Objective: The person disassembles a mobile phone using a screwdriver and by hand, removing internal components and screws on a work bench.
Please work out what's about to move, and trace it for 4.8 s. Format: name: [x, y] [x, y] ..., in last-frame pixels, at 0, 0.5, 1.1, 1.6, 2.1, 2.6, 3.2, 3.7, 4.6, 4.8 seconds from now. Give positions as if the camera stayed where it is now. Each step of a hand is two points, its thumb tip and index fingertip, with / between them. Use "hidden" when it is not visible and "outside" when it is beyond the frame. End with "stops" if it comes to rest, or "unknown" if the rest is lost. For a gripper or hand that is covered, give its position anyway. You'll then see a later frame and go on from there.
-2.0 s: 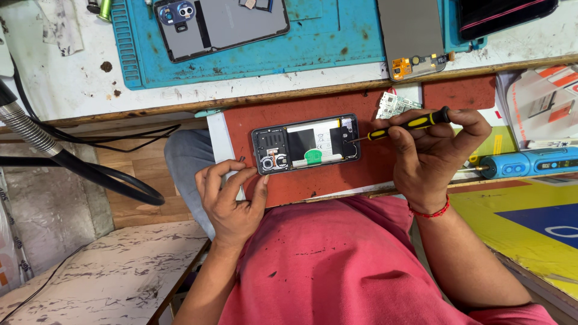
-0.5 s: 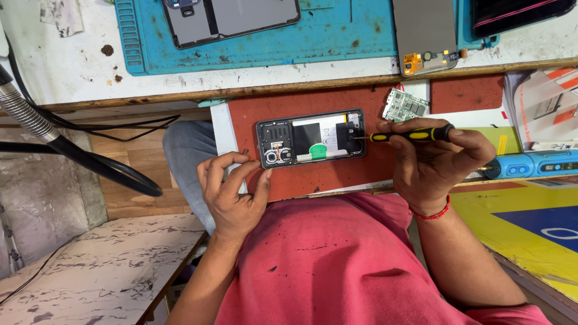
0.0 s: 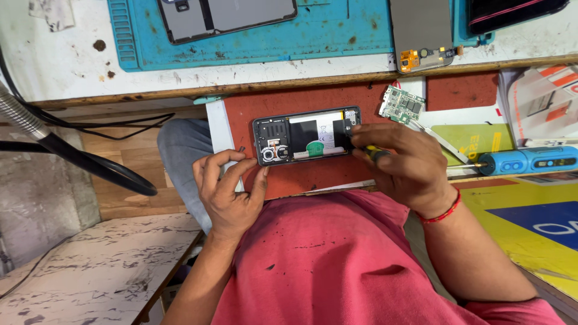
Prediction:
yellow and black screwdriver: [372, 153] [373, 141] [358, 139] [359, 137] [371, 140] [370, 135] [373, 134] [375, 131] [430, 103] [421, 132]
right hand: [359, 150]/[391, 156] [361, 149]/[372, 131] [362, 142]/[366, 127] [372, 145]/[369, 132] [368, 147]/[375, 127] [363, 142]/[370, 119] [369, 144]/[373, 112] [369, 138]/[377, 113] [421, 106]/[444, 97] [426, 142]/[430, 140]

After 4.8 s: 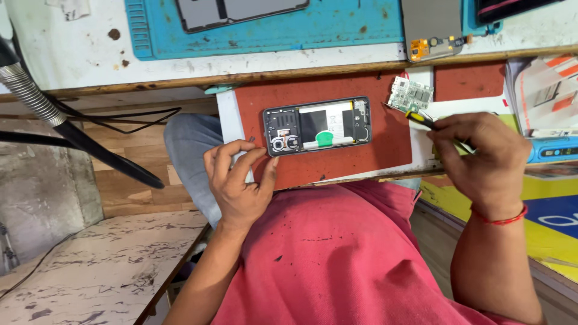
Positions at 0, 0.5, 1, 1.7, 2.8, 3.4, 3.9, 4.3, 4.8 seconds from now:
yellow and black screwdriver: [432, 125] hidden hidden [425, 140] [458, 129] [421, 133] [415, 132] [414, 133] [390, 142]
left hand: [274, 160]/[263, 152] [289, 162]/[271, 136] [280, 166]/[279, 157] [283, 168]/[268, 144] [300, 160]/[292, 152] [295, 157]/[284, 151] [296, 157]/[285, 152] [295, 155]/[284, 150] [292, 158]/[282, 152]
right hand: [436, 135]/[441, 132] [389, 144]/[395, 130] [394, 151]/[401, 135] [434, 148]/[434, 142] [468, 125]/[513, 129] [420, 129]/[465, 131] [414, 123]/[462, 128] [411, 129]/[459, 134] [380, 144]/[391, 133]

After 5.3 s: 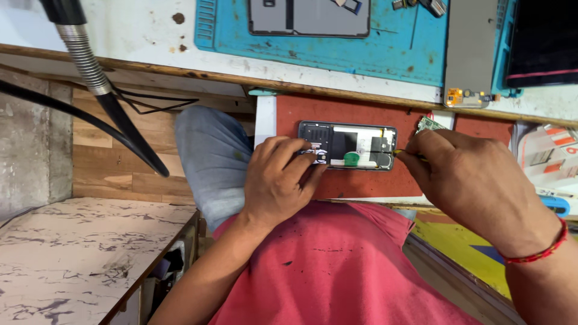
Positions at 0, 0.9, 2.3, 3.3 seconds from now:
yellow and black screwdriver: [408, 155] [395, 153] [411, 150] [409, 144]
right hand: [403, 159]/[422, 157] [426, 169]/[403, 154] [411, 168]/[410, 145] [423, 153]/[410, 142]

